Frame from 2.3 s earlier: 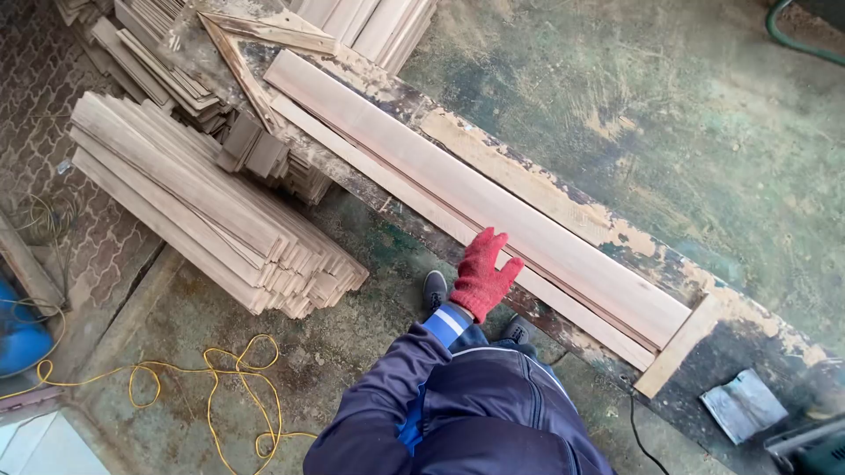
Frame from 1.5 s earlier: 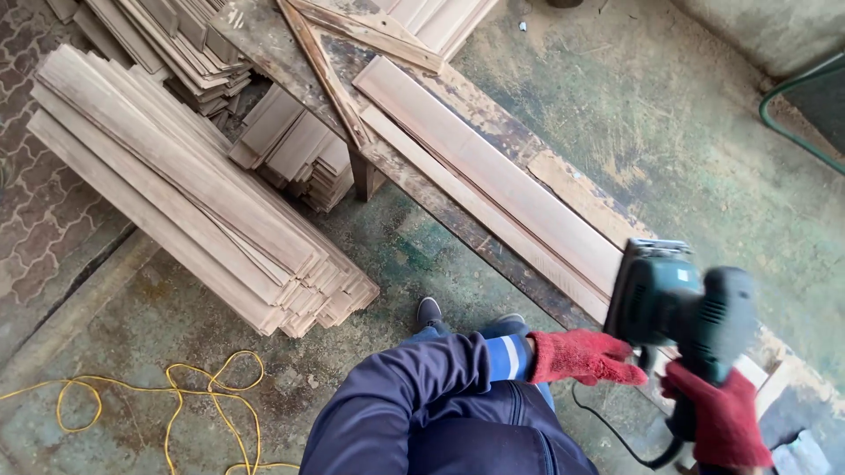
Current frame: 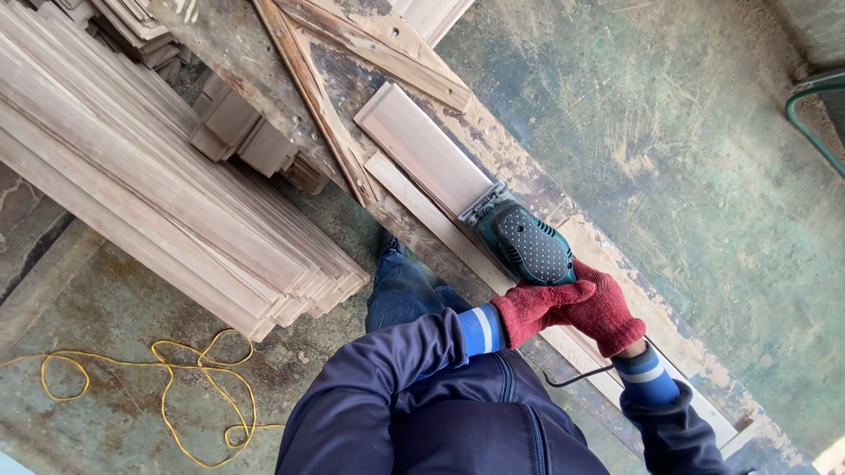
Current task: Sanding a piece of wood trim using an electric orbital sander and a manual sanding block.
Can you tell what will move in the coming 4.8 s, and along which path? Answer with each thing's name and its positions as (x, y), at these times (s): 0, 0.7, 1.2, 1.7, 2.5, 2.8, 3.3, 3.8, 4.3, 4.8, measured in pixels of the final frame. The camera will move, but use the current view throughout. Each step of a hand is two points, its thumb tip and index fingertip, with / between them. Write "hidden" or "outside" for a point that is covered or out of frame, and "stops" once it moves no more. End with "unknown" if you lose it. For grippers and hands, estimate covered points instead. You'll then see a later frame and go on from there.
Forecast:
teal electric orbital sander: (523, 239) (462, 186) (415, 153) (449, 162) (527, 253) (560, 285) (547, 276) (492, 207) (433, 161) (431, 162)
left hand: (581, 291)/(570, 278) (509, 215)/(501, 204) (465, 178)/(463, 171) (494, 192)/(488, 186) (585, 301)/(578, 297) (621, 345)/(615, 339) (611, 330)/(595, 326) (541, 252)/(530, 238) (480, 192)/(477, 185) (476, 191)/(476, 189)
right hand: (550, 283)/(553, 270) (470, 203)/(473, 200) (431, 164)/(433, 173) (461, 176)/(458, 182) (548, 294)/(554, 290) (584, 332)/(592, 330) (569, 324)/(578, 320) (506, 244)/(507, 241) (448, 185)/(447, 188) (446, 186)/(446, 188)

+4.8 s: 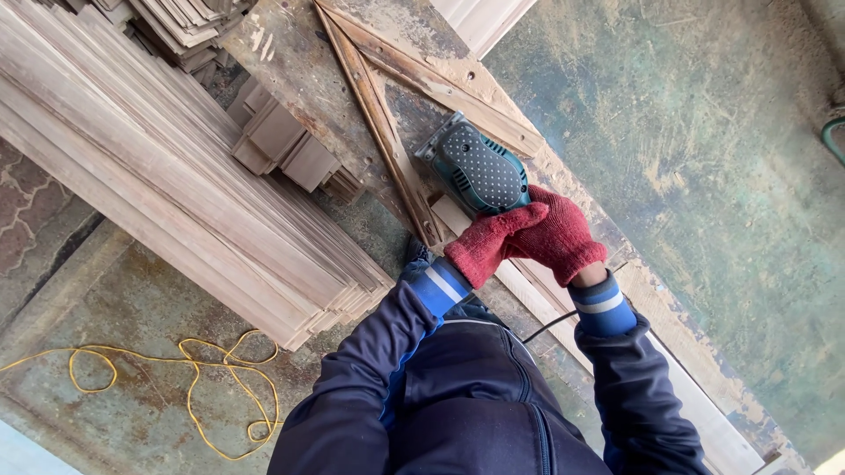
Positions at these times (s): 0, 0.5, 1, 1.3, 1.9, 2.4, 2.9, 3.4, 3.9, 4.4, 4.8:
teal electric orbital sander: (477, 168) (550, 239) (633, 344) (665, 372) (626, 341) (566, 282) (530, 250) (626, 335) (676, 397) (663, 385) (609, 335)
left hand: (542, 209)/(535, 204) (616, 285)/(595, 267) (692, 392)/(661, 372) (716, 432)/(696, 418) (677, 393)/(659, 378) (624, 330)/(609, 317) (568, 286)/(560, 283) (686, 384)/(653, 360) (724, 444)/(691, 425) (704, 434)/(675, 415) (664, 372)/(627, 350)
right hand: (518, 205)/(511, 205) (586, 286)/(579, 280) (668, 394)/(654, 383) (682, 425)/(682, 423) (646, 398)/(652, 394) (594, 329)/(588, 315) (562, 301)/(551, 283) (658, 380)/(637, 356) (697, 453)/(699, 439) (685, 436)/(684, 430) (630, 401)/(638, 375)

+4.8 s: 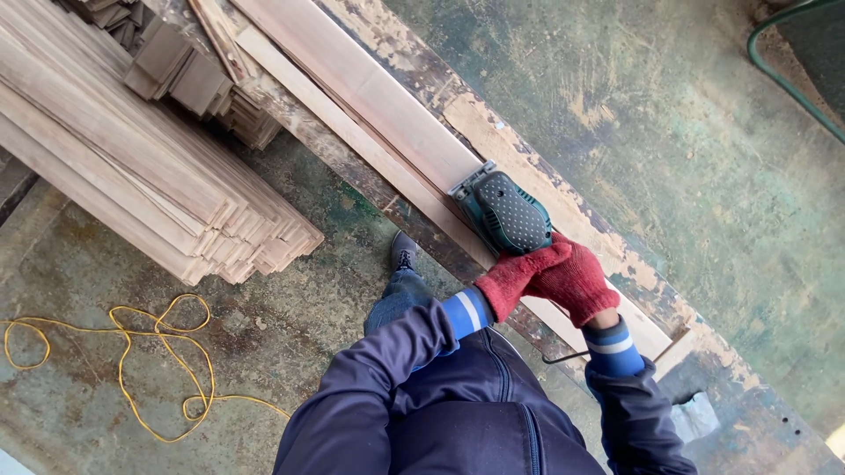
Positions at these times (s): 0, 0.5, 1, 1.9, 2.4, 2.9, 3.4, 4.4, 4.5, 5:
teal electric orbital sander: (503, 211) (439, 146) (532, 215) (681, 341) (610, 289) (583, 284) (670, 322) (617, 290) (602, 273) (516, 185)
left hand: (567, 239)/(546, 243) (501, 170)/(485, 176) (607, 254)/(571, 246) (748, 406)/(716, 398) (689, 342)/(653, 328) (614, 302)/(610, 306) (760, 385)/(696, 360) (675, 330)/(636, 326) (660, 316)/(623, 310) (572, 224)/(546, 222)
right hand: (525, 271)/(536, 246) (473, 182)/(475, 187) (551, 272)/(561, 251) (687, 389)/(700, 393) (622, 342)/(630, 321) (625, 323)/(611, 328) (687, 377)/(681, 362) (644, 344)/(646, 332) (628, 324)/(629, 316) (536, 232)/(543, 225)

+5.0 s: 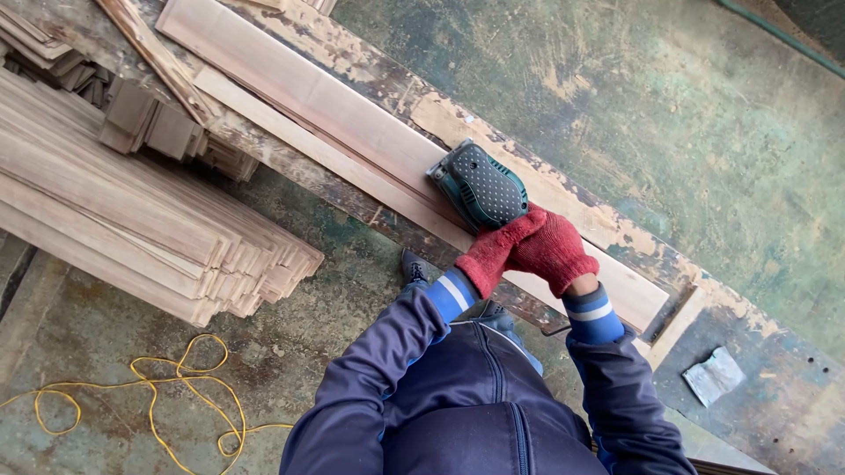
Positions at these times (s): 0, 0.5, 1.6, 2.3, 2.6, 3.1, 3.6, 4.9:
teal electric orbital sander: (479, 186) (386, 146) (581, 267) (702, 339) (679, 333) (609, 288) (567, 255) (368, 163)
left hand: (541, 213)/(521, 213) (413, 157)/(428, 169) (680, 303)/(626, 299) (815, 433)/(742, 394) (769, 397)/(714, 382) (684, 314)/(655, 312) (642, 282)/(619, 284) (425, 168)/(432, 173)
right hand: (501, 232)/(510, 222) (455, 193)/(470, 195) (597, 323)/(610, 307) (699, 389)/(701, 382) (692, 381)/(695, 373) (651, 327)/(649, 316) (603, 297)/(605, 285) (410, 183)/(414, 184)

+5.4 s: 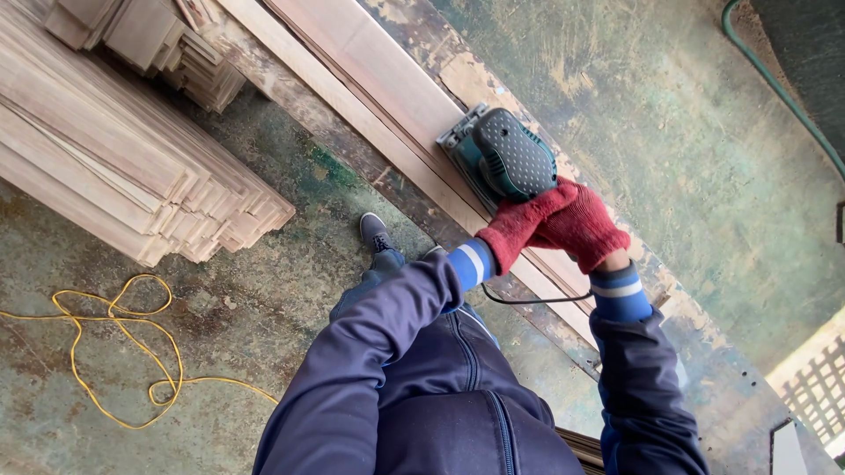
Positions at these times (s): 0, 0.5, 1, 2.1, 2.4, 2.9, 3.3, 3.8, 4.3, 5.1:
teal electric orbital sander: (500, 157) (580, 246) (642, 310) (518, 186) (455, 136) (357, 37) outside outside (361, 61) (557, 258)
left hand: (572, 183)/(546, 190) (640, 285)/(598, 283) (698, 356)/(648, 361) (589, 225)/(560, 236) (520, 165)/(504, 185) (418, 58)/(418, 83) outside/(340, 10) (312, 52)/(310, 32) (373, 91)/(396, 107) (605, 307)/(582, 298)
right hand: (538, 193)/(537, 196) (606, 292)/(608, 293) (642, 360)/(651, 364) (545, 227)/(546, 235) (484, 171)/(487, 179) (390, 63)/(392, 71) outside/(290, 11) outside/(321, 20) (435, 112)/(436, 119) (585, 313)/(577, 300)

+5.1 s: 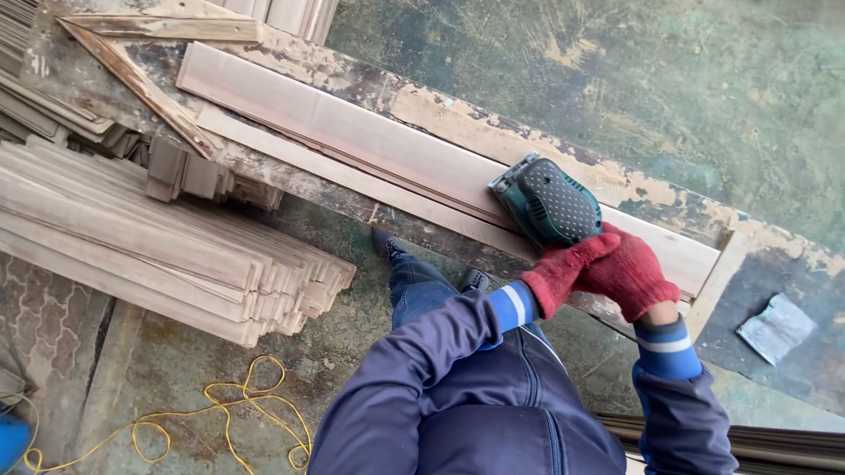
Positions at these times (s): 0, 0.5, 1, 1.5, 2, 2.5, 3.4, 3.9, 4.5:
teal electric orbital sander: (547, 203) (650, 261) (576, 214) (447, 148) (419, 147) (559, 198) (793, 286) outside outside
left hand: (614, 233)/(601, 236) (705, 322)/(693, 321) (640, 257)/(648, 261) (507, 172)/(508, 176) (452, 151)/(469, 164) (610, 219)/(605, 227) outside/(828, 340) outside (480, 294)/(488, 289)
right hand: (585, 246)/(581, 237) (657, 326)/(669, 320) (614, 269)/(618, 252) (478, 188)/(484, 166) (479, 174)/(497, 171) (583, 241)/(600, 237) (795, 353)/(800, 340) outside outside

